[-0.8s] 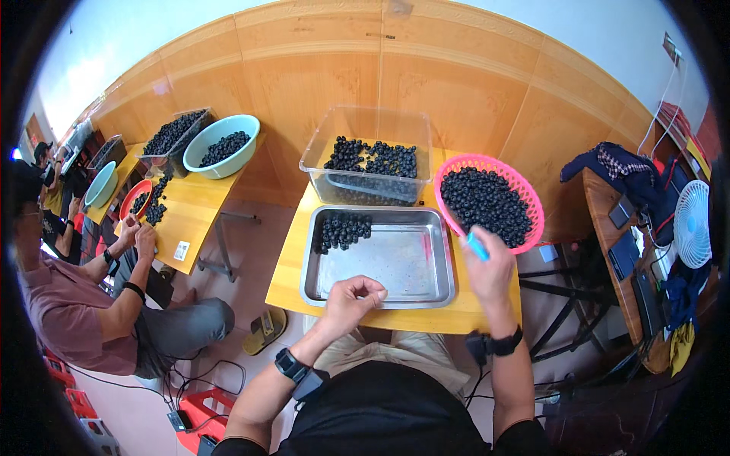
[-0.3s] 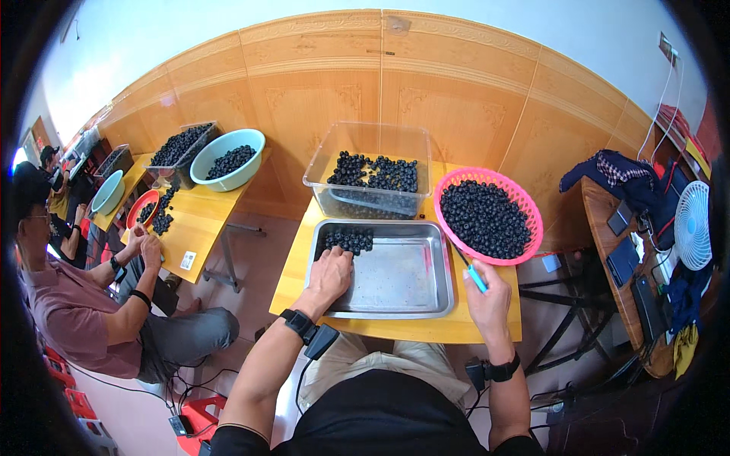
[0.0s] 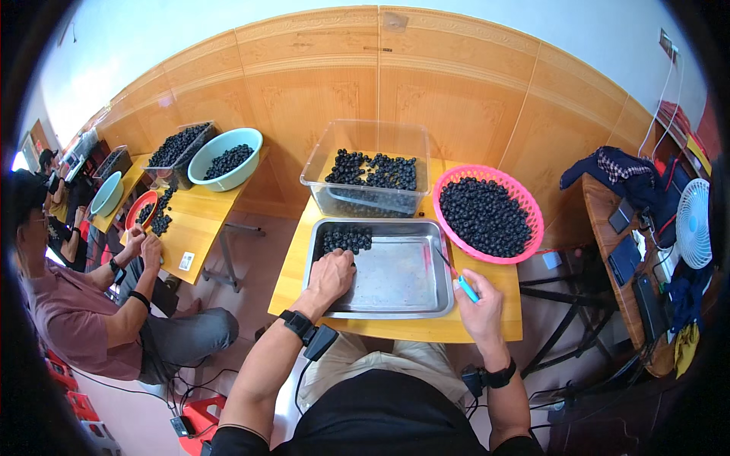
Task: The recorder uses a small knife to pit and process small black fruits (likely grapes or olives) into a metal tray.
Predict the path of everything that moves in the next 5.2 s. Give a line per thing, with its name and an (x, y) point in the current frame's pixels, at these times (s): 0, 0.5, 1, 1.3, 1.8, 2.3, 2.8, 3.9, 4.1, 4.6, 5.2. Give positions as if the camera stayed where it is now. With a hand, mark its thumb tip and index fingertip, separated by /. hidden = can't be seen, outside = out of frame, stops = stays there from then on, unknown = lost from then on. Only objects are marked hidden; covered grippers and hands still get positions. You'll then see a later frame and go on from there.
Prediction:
small knife with blue handle: (459, 277) (442, 288) (423, 296) (413, 296) (404, 303) (429, 289) (398, 309) (479, 239) (492, 245) (470, 296) (440, 299)
small black fruit: hidden (363, 277) (379, 278) (382, 283) (384, 289) (383, 302) (380, 300) hidden hidden hidden hidden
left hand: (351, 268)/(348, 264) (363, 282)/(363, 274) (377, 282)/(378, 277) (374, 285)/(379, 278) (376, 293)/(382, 286) (374, 303)/(379, 296) (371, 302)/(376, 294) (369, 284)/(366, 282) (344, 266)/(340, 258) (342, 261)/(339, 261) (364, 271)/(365, 268)
right hand: (456, 289)/(465, 273) (441, 297)/(447, 284) (421, 302)/(425, 291) (410, 305)/(416, 291) (406, 313)/(409, 296) (424, 298)/(427, 286) (401, 319)/(403, 301) (473, 256)/(481, 238) (488, 253)/(497, 241) (467, 299)/(473, 290) (437, 304)/(441, 294)

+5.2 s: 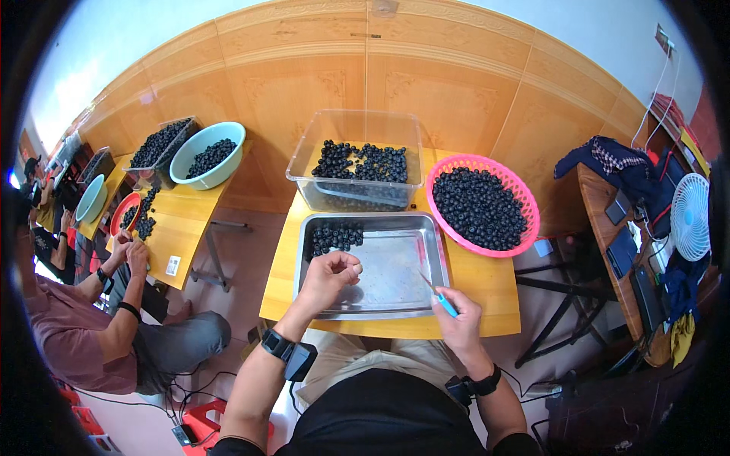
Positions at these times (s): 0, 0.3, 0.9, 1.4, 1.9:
small knife with blue handle: (438, 295) (417, 294) (395, 301) (393, 307) (402, 296)
small black fruit: hidden (367, 275) (372, 285) (372, 294) (371, 302)
left hand: (358, 268)/(359, 265) (360, 273)/(365, 268) (361, 287)/(371, 281) (360, 295)/(369, 288) (360, 299)/(369, 298)
right hand: (435, 301)/(439, 290) (412, 303)/(418, 290) (395, 313)/(400, 295) (394, 318)/(399, 300) (401, 307)/(403, 292)

